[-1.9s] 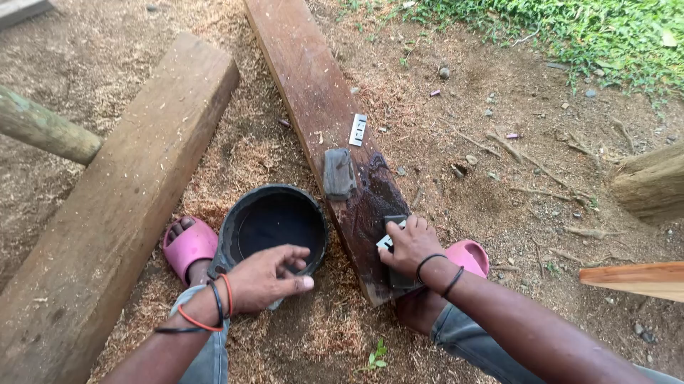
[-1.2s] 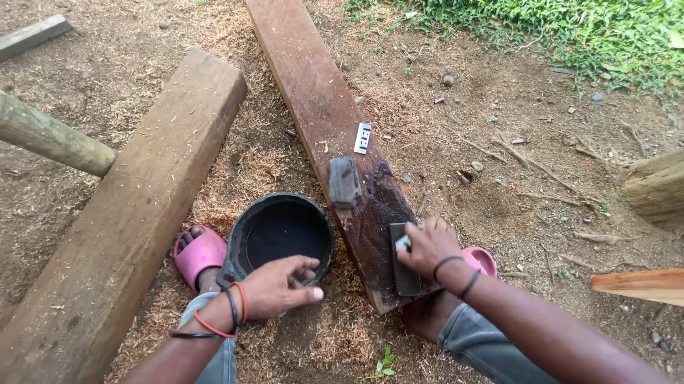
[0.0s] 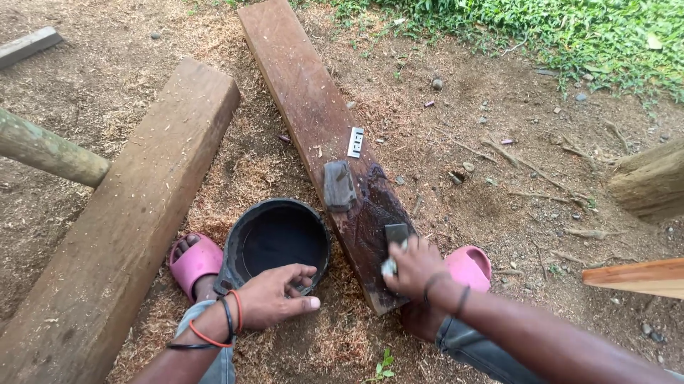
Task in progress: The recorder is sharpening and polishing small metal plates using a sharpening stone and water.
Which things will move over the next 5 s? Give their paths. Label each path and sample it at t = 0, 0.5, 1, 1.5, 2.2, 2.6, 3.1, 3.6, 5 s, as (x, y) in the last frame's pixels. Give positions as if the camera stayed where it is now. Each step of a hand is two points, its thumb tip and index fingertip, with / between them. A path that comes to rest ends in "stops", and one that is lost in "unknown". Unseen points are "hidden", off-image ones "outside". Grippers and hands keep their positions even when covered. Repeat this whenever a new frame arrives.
small slotted metal blade: (394, 259) (390, 276) (391, 245) (404, 280) (401, 266) (404, 276) (393, 259) (388, 255) (404, 238)
left hand: (315, 304)/(311, 270) (312, 302)/(310, 270) (317, 310)/(316, 274) (314, 304)/(311, 269) (316, 307)/(314, 271) (315, 308)/(314, 272) (318, 306)/(317, 270) (320, 311)/(319, 274) (323, 317)/(320, 279)
right hand: (388, 267)/(400, 249) (386, 298)/(398, 281) (382, 261)/(393, 240) (397, 284)/(406, 267) (396, 275)/(407, 259) (395, 283)/(407, 263) (386, 275)/(397, 259) (380, 271)/(393, 254) (398, 248)/(409, 232)

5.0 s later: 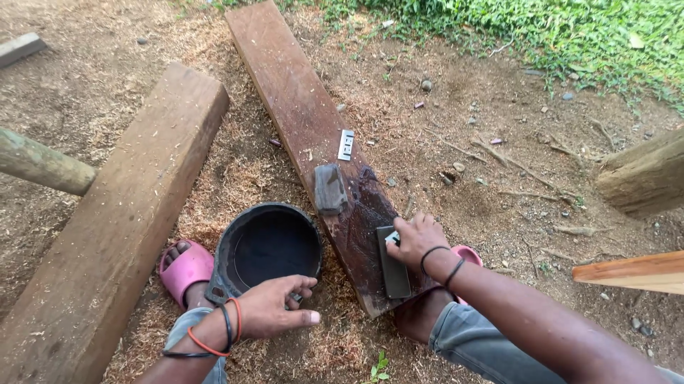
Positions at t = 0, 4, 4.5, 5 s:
small slotted metal blade: (395, 237) (465, 354) (468, 324) (464, 333)
left hand: (315, 320)/(312, 281) (433, 371)/(465, 340) (426, 360)/(438, 340) (424, 364)/(413, 344)

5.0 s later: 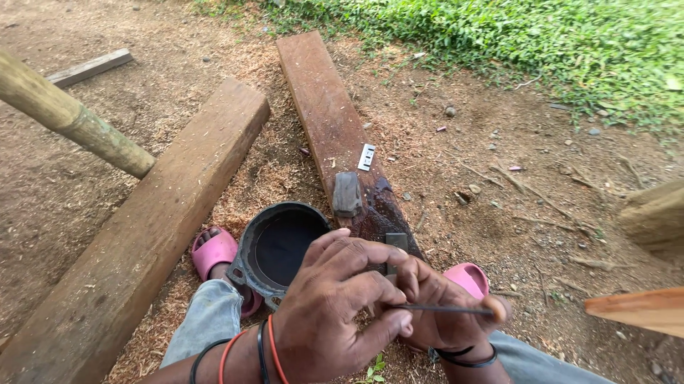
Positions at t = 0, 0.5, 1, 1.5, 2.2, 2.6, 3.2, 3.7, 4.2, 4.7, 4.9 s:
small slotted metal blade: (444, 309) (399, 249) (406, 271) (402, 265) (404, 289) (402, 290) (401, 282) (395, 249) (400, 279) (401, 284) (395, 255)
left hand: (402, 323)/(394, 304) (375, 288)/(363, 265) (314, 243)/(309, 221) (316, 247)/(314, 226) (308, 249)/(307, 231) (299, 248)/(300, 230) (289, 254)/(297, 236) (290, 257)/(299, 238) (288, 256)/(298, 236) (284, 256)/(293, 235) (290, 262)/(298, 237)
right hand: (501, 302)/(411, 288) (419, 249)/(406, 237) (410, 268)/(409, 264) (397, 272)/(392, 254) (401, 287)/(392, 268) (397, 293)/(390, 275) (403, 289)/(391, 268) (393, 265)/(386, 247) (400, 288)/(393, 267) (398, 292)/(392, 273) (397, 283)/(389, 261)

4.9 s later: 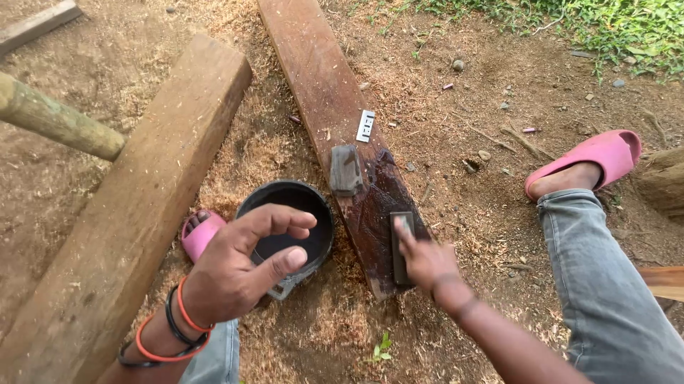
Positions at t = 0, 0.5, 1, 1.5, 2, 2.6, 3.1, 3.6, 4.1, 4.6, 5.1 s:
small slotted metal blade: (405, 228) (413, 265) (403, 229) (405, 230) (410, 267) (404, 225) (411, 273) (403, 234) (402, 224) (408, 266) (406, 241)
left hand: (299, 259)/(306, 229) (289, 259)/(300, 230) (290, 267)/(304, 231) (292, 268)/(302, 233) (294, 266)/(301, 229) (292, 264)/(303, 229) (288, 267)/(301, 229) (293, 267)/(306, 229) (307, 290)/(320, 243) (305, 295)/(320, 247) (302, 292)/(316, 248)
right hand: (408, 257)/(398, 234) (409, 275)/(402, 251) (401, 254)/(395, 233) (402, 254)/(395, 233) (407, 273)/(400, 250) (405, 253)/(399, 231) (407, 282)/(400, 258) (402, 255)/(392, 235) (400, 252)/(393, 230) (406, 279)/(398, 257) (406, 257)/(397, 237)

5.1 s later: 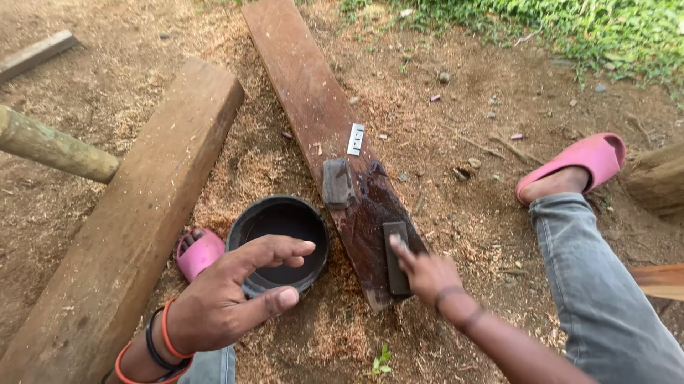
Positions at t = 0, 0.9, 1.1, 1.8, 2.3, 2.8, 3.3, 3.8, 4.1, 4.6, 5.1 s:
small slotted metal blade: (401, 246) (398, 235) (402, 256) (406, 270) (400, 232) (394, 229) (394, 262) (398, 261) (404, 266) (396, 250) (395, 231)
left hand: (294, 300)/(307, 255) (298, 294)/(311, 250) (288, 282)/(301, 241) (288, 286)/(300, 243) (274, 295)/(284, 242) (276, 308)/(287, 251) (266, 312)/(279, 258) (272, 305)/(286, 252) (272, 299)/(287, 246) (277, 293)/(288, 242) (284, 296)/(296, 244)
right hand: (401, 262)/(392, 243) (398, 261)/(391, 240) (402, 268)/(393, 247) (404, 282)/(398, 259) (400, 246)/(392, 227) (396, 249)/(387, 229) (395, 269)/(384, 250) (398, 270)/(387, 250) (400, 274)/(392, 254) (397, 263)/(389, 245) (394, 249)/(387, 233)

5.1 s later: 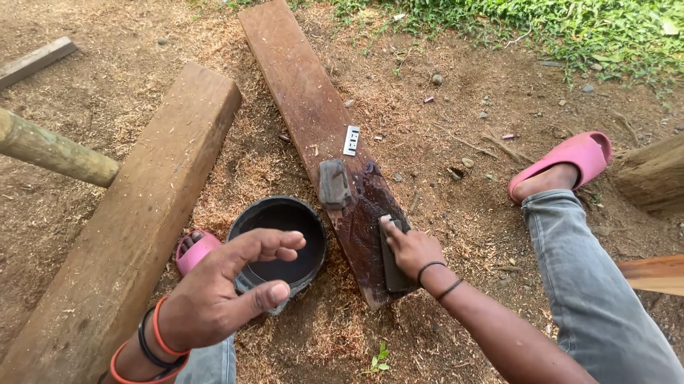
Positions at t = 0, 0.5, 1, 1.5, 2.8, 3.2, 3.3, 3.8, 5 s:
small slotted metal blade: (391, 226) (396, 245) (403, 264) (397, 232) (397, 234) (390, 218) (398, 266) (393, 242) (399, 238)
left hand: (282, 287)/(292, 237) (272, 288)/(285, 240) (269, 281)/(281, 234) (283, 290)/(295, 240) (279, 286)/(289, 237) (278, 290)/(290, 240) (268, 284)/(281, 237) (272, 273)/(285, 230) (280, 284)/(295, 244)
right hand: (391, 244)/(384, 229) (399, 261)/(389, 243) (402, 275)/(392, 255) (399, 253)/(391, 234) (399, 254)/(391, 235) (391, 242)/(382, 224) (399, 274)/(386, 254) (394, 257)/(383, 239) (399, 257)/(392, 240)

